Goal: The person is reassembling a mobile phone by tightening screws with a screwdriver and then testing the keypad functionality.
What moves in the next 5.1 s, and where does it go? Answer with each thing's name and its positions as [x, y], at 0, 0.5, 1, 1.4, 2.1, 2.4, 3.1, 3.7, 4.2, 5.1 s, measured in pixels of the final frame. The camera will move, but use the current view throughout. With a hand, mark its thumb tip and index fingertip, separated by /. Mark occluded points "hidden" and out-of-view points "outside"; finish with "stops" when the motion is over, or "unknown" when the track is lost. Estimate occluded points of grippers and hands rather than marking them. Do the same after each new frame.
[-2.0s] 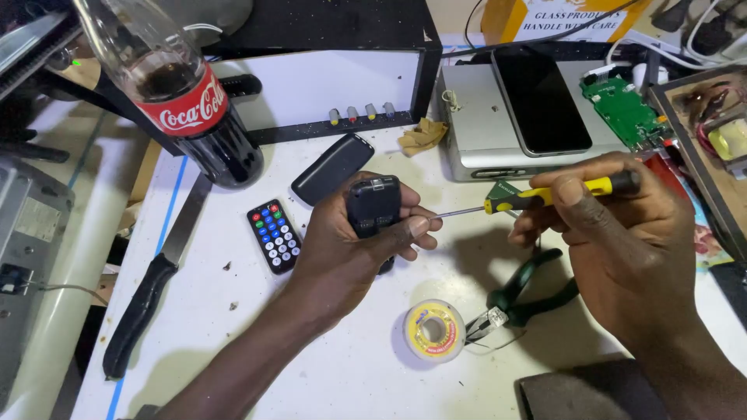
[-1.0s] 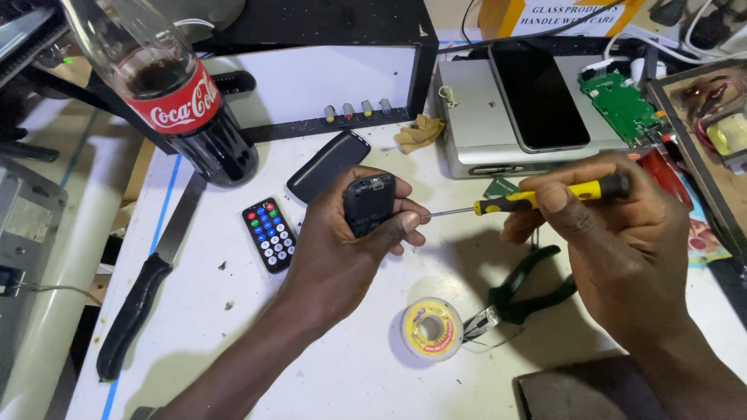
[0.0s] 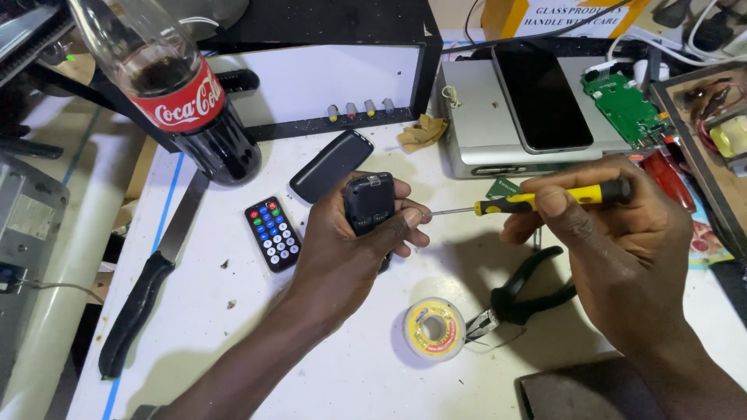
black mobile phone body: [369, 209] [372, 222] [399, 247] [399, 248] [394, 236] [382, 218] [381, 219] [378, 222] [373, 227] [373, 227]
yellow and black screwdriver: [540, 199] [547, 199] [518, 205] [514, 205] [510, 214] [502, 226] [495, 219] [489, 223] [491, 227] [471, 204]
left hand: [421, 213]/[403, 194] [405, 209]/[408, 181] [433, 237]/[441, 202] [433, 240]/[442, 203] [423, 226]/[425, 189] [413, 213]/[410, 168] [411, 210]/[419, 197] [401, 226]/[421, 204] [400, 223]/[420, 204] [399, 216]/[415, 199]
right hand: [546, 199]/[544, 192] [559, 197]/[556, 191] [536, 213]/[524, 193] [531, 214]/[521, 195] [516, 224]/[518, 202] [488, 240]/[510, 210] [501, 207]/[508, 244] [489, 229]/[481, 203] [480, 246]/[466, 195] [467, 212]/[482, 206]

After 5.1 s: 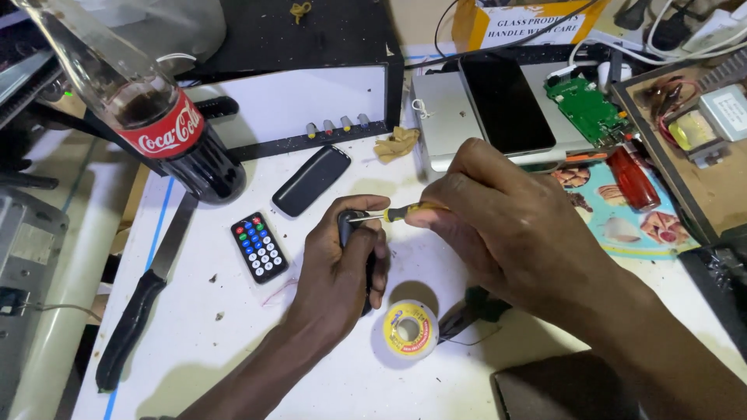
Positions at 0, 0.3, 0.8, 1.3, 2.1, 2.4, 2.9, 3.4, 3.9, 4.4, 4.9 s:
black mobile phone body: [349, 236] [349, 234] [350, 236] [349, 236] [311, 229] [319, 234] [338, 253] [343, 253] [336, 248] stops
yellow and black screwdriver: [425, 209] [421, 208] [432, 204] [435, 202] [472, 220] [472, 216] [480, 204] [481, 203] [477, 205] [471, 208] [468, 212]
left hand: [372, 224]/[388, 207] [369, 224]/[388, 208] [372, 224]/[390, 211] [369, 227]/[386, 213] [335, 200]/[336, 185] [346, 204]/[346, 190] [384, 235]/[380, 211] [391, 236]/[388, 210] [384, 228]/[374, 204] stops
right hand: [419, 216]/[437, 211] [418, 216]/[416, 202] [427, 213]/[407, 189] [433, 219]/[403, 185] [461, 237]/[451, 227] [464, 231]/[449, 220] [474, 217]/[465, 202] [474, 215]/[468, 197] [468, 216]/[461, 198] [465, 220]/[455, 202] [459, 221]/[449, 207]

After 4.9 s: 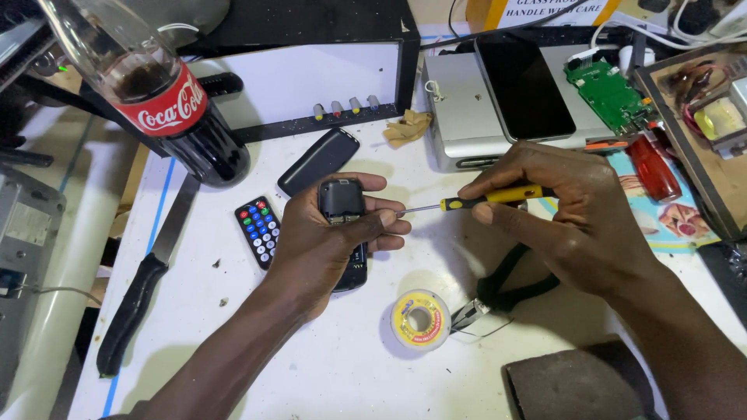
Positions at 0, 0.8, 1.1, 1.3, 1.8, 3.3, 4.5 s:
black mobile phone body: [344, 232] [354, 227] [360, 233] [362, 235] [361, 236] [357, 235] [349, 228]
yellow and black screwdriver: [487, 198] [484, 200] [474, 198] [470, 198] [470, 199] [472, 203] [492, 195]
left hand: [392, 214]/[382, 188] [390, 200]/[393, 179] [395, 204]/[403, 185] [396, 204]/[406, 186] [395, 204]/[405, 184] [388, 207]/[381, 193] [373, 181]/[386, 181]
right hand: [478, 208]/[467, 193] [468, 205]/[471, 184] [458, 205]/[459, 181] [458, 206]/[454, 180] [458, 206]/[455, 180] [459, 210]/[454, 188] [478, 201]/[479, 179]

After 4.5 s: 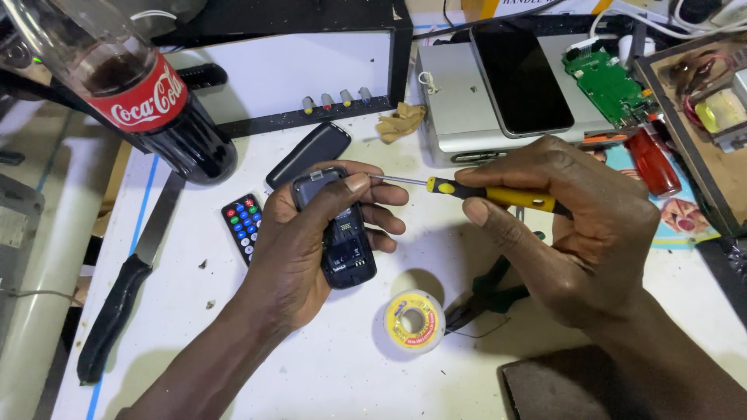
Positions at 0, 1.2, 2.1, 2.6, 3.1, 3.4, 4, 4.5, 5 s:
black mobile phone body: [337, 229] [376, 163] [378, 160] [380, 162] [377, 161] [368, 164] [365, 160] [362, 166] [379, 176]
yellow and black screwdriver: [486, 194] [469, 210] [457, 221] [458, 219] [452, 215] [459, 205] stops
left hand: [362, 180]/[376, 178] [366, 183]/[369, 168] [367, 186]/[368, 150] [367, 187]/[369, 154] [367, 188]/[367, 156] [357, 185]/[360, 154] [358, 186]/[354, 148] [360, 191]/[352, 152] [374, 200]/[378, 169]
right hand: [471, 201]/[472, 177] [463, 207]/[464, 185] [450, 221]/[448, 199] [446, 220]/[450, 198] [446, 221]/[438, 195] [450, 206]/[445, 187] [447, 204]/[450, 185] [447, 209]/[438, 183] [453, 192]/[468, 204]

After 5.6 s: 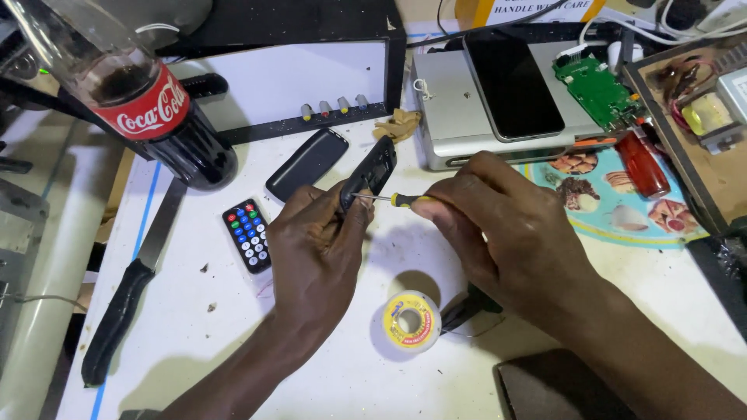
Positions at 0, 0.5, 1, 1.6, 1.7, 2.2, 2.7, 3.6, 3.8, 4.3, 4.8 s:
black mobile phone body: [369, 175] [366, 177] [369, 174] [373, 178] [370, 177] [369, 175] [371, 181] [261, 156] [235, 162] [268, 181] [314, 219]
yellow and black screwdriver: [438, 204] [438, 203] [433, 197] [446, 201] [444, 197] [444, 198] [454, 200] [436, 196] [413, 210] [426, 197] [457, 172]
left hand: [358, 200]/[376, 206] [355, 197]/[369, 224] [361, 200]/[373, 216] [366, 202]/[375, 218] [365, 203]/[377, 207] [367, 201]/[378, 216] [370, 209]/[375, 185] [222, 116]/[245, 120] [245, 114]/[254, 122] [312, 171]/[320, 162] [349, 197]/[357, 182]
right hand: [426, 208]/[428, 197] [427, 218]/[414, 171] [421, 203]/[426, 187] [429, 212]/[421, 183] [432, 206]/[421, 183] [426, 209]/[428, 188] [432, 215]/[428, 185] [436, 210]/[427, 184] [411, 228]/[406, 200] [426, 211]/[418, 185] [462, 181]/[449, 170]

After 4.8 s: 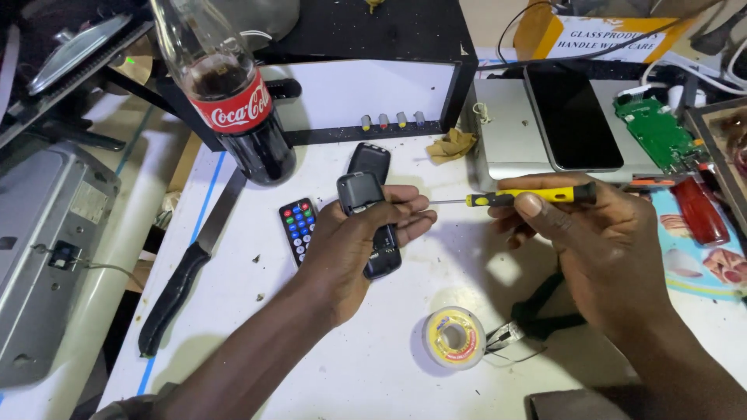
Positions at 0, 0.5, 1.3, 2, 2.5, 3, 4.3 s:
black mobile phone body: [370, 225] [375, 222] [387, 229] [391, 228] [391, 228] [388, 228] [397, 238]
yellow and black screwdriver: [519, 196] [535, 195] [589, 209] [589, 217] [588, 217] [580, 217] [496, 246]
left hand: [408, 208]/[415, 194] [422, 209]/[429, 196] [432, 212]/[438, 197] [445, 214]/[453, 179] [447, 215]/[454, 180] [406, 180]/[439, 185] [374, 158]/[444, 188]
right hand: [525, 205]/[511, 193] [544, 204]/[527, 188] [602, 209]/[596, 196] [603, 217]/[588, 206] [598, 218]/[589, 206] [593, 216]/[585, 205] [496, 253]/[495, 233]

